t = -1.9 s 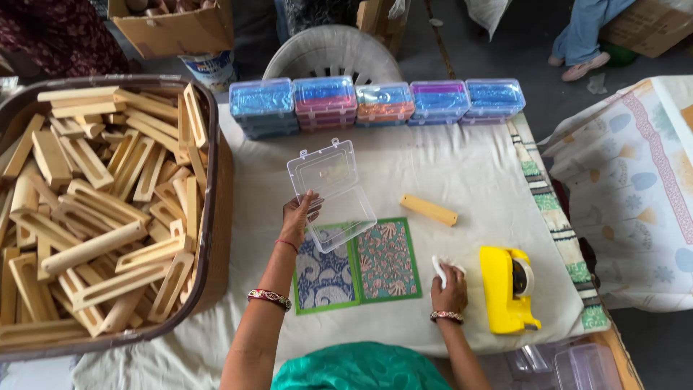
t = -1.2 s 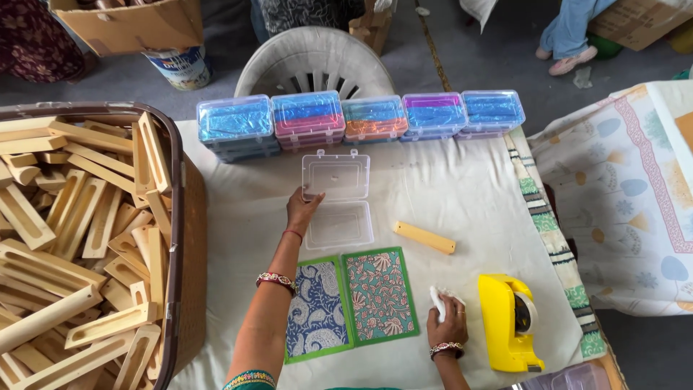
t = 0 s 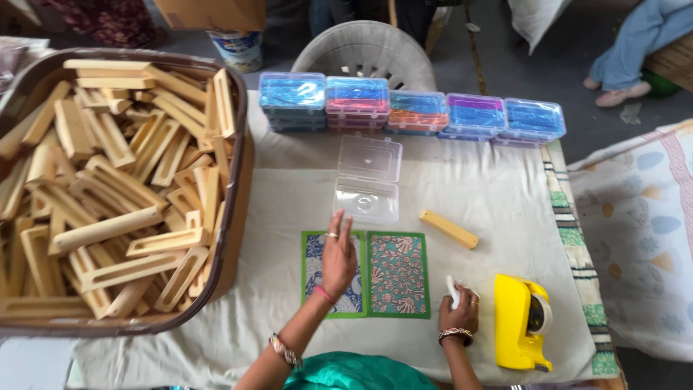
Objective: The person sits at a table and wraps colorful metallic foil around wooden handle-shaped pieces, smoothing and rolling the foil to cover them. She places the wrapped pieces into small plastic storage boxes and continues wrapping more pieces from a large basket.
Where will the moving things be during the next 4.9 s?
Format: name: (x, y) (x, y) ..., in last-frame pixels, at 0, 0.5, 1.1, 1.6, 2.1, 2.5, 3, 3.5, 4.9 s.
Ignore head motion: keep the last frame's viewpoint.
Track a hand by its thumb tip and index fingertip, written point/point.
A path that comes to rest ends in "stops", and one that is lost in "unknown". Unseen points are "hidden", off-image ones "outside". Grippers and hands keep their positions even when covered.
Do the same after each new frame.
small white cloth: (456, 291) (464, 311) (471, 337) hidden hidden hidden hidden hidden hidden
blue and silver foil scrap: hidden hidden hidden hidden hidden hidden hidden (276, 371) outside
left hand: (346, 237)/(348, 212) outside (344, 372)/(338, 333) outside outside outside outside outside outside
right hand: (450, 296)/(456, 285) (462, 311)/(468, 301) (444, 304)/(446, 292) (422, 270)/(419, 259) outside outside outside (298, 356)/(297, 355) outside

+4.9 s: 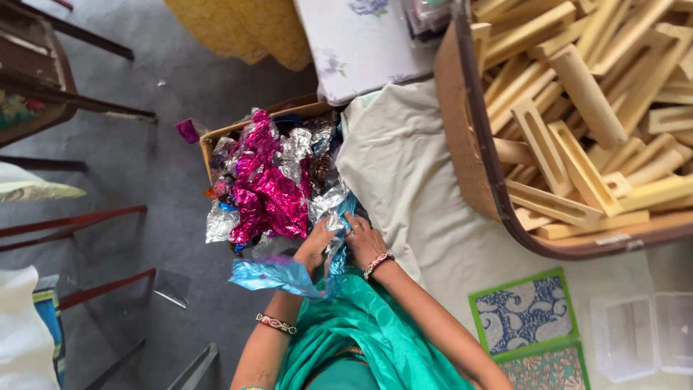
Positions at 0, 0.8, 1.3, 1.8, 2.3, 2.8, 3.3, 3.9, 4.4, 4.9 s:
blue and silver foil sheet: (336, 211) (334, 227) (334, 227) (352, 244) (348, 224) (361, 228) (461, 230) (503, 304) (495, 299) (493, 287)
blue and silver foil scrap: (279, 276) (288, 258) (277, 180) (347, 183) hidden hidden hidden hidden hidden hidden
crumpled magenta foil sheet: (265, 184) (265, 184) (265, 184) (265, 184) (265, 184) (265, 184) (265, 184) (265, 184) (174, 164) (182, 164)
left hand: (342, 235)/(344, 215) (261, 243)/(268, 230) (254, 174)/(237, 159) (376, 197)/(365, 160) (362, 187)/(368, 163) (361, 186)/(370, 170) (364, 202)/(357, 164) (365, 197)/(360, 174) (230, 197)/(202, 197) (267, 202)/(257, 197)
right hand: (351, 243)/(343, 216) (364, 204)/(362, 195) (348, 217)/(364, 188) (371, 224)/(394, 218) (364, 225)/(372, 200) (361, 270)/(361, 255) (486, 235)/(474, 228) (539, 302)/(523, 286) (534, 307)/(521, 294) (513, 303)/(509, 289)

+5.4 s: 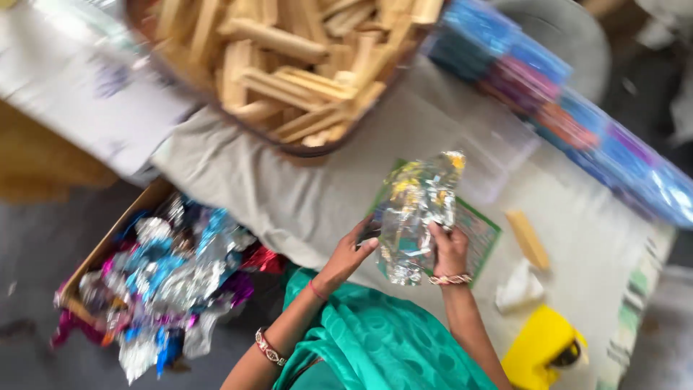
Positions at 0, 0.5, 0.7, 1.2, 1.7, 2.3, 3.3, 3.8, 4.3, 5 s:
blue and silver foil sheet: (417, 217) (420, 244) (421, 232) (413, 230) (403, 231) (422, 222) (440, 221) (424, 222) (425, 221) (431, 226)
left hand: (376, 239)/(373, 214) (411, 197)/(409, 205) (410, 185)/(411, 189) (371, 178)/(374, 184) (368, 179)/(367, 181) (414, 164)/(405, 167) (438, 240)/(448, 207) (378, 192)/(374, 170) (429, 222)/(434, 195) (374, 237)/(383, 249)
right hand: (431, 226)/(431, 221) (445, 250)/(442, 242) (452, 237)/(446, 236) (464, 239)/(460, 237) (441, 228)/(455, 213) (445, 218)/(447, 216) (438, 216)/(445, 198) (437, 209)/(450, 189) (446, 212)/(458, 193) (426, 210)/(439, 191)

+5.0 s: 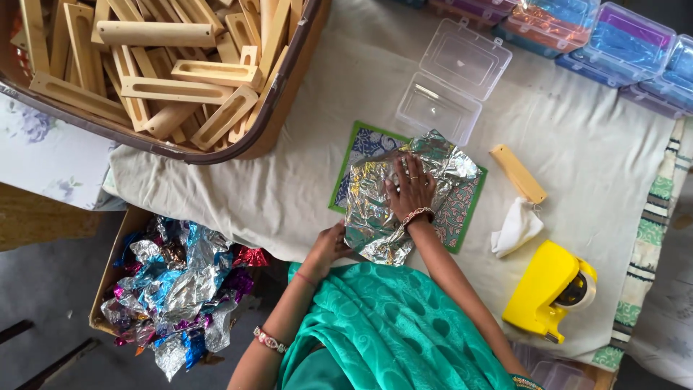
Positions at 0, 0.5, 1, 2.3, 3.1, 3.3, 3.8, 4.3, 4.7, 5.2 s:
wooden handle piece: (518, 173) (518, 173) (518, 173) (518, 173) (521, 153) (526, 155) (419, 158) stops
left hand: (341, 222)/(355, 230) (371, 205)/(372, 199) (341, 193)/(343, 196) (391, 191)/(401, 171) (396, 200)/(391, 159) stops
right hand: (389, 182)/(398, 158) (390, 181)/(400, 160) (391, 181)/(400, 160) (394, 189)/(400, 157) (512, 166)/(525, 143) (516, 166)/(531, 146) (420, 169)/(423, 147) (414, 168)/(418, 144) (451, 147)/(472, 126) (441, 166)/(443, 161)

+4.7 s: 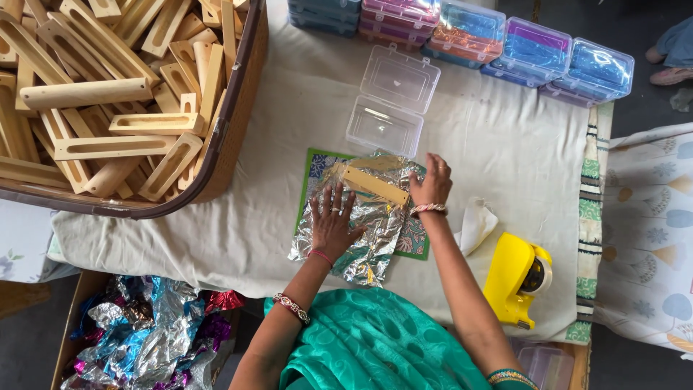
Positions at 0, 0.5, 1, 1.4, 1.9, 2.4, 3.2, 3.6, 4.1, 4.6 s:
left hand: (366, 228)/(352, 190) (365, 225)/(353, 188) (371, 192)/(387, 172) (367, 205)/(376, 178) (364, 183)/(355, 157) (369, 188)/(372, 171) (360, 185)/(365, 165) (360, 188)/(362, 169) (355, 188)/(360, 173) (354, 192)/(360, 171)
right hand: (407, 173)/(423, 153) (400, 192)/(402, 187) (397, 209)/(394, 200) (407, 191)/(414, 181) (390, 198)/(399, 182) (424, 200)/(425, 195) (391, 194)/(396, 176) (393, 198)/(398, 178) (393, 192)/(398, 177) (391, 199)/(396, 181)

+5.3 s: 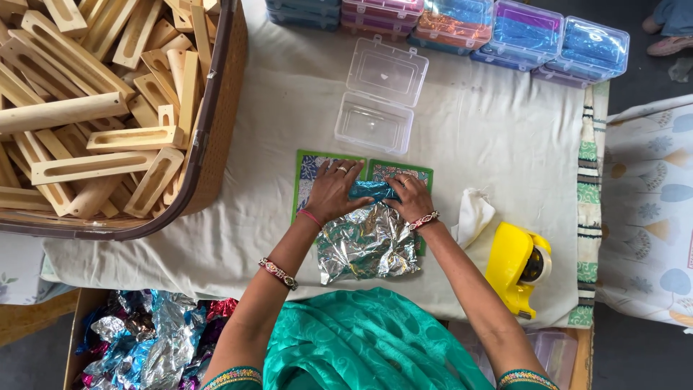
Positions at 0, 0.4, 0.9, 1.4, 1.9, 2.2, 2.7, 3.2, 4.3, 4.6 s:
blue and silver foil sheet: (366, 227) (370, 226) (368, 223) (369, 222) (372, 223) (372, 224) (376, 220) (375, 216) (378, 211) (388, 210)
left hand: (372, 201)/(361, 161) (351, 199)/(349, 181) (334, 192)/(327, 172) (354, 198)/(349, 179) (350, 200)/(346, 181) (330, 201)/(328, 183) (357, 199)/(358, 183) (377, 255)/(383, 237) (358, 202)/(352, 185) (359, 200)/(351, 182)
right hand: (384, 202)/(386, 178) (401, 202)/(405, 179) (392, 197)/(388, 176) (393, 197)/(390, 180) (392, 201)/(391, 179) (393, 200)/(393, 182) (391, 201)/(392, 179) (391, 203)/(383, 181) (405, 192)/(405, 169) (360, 214)/(363, 187)

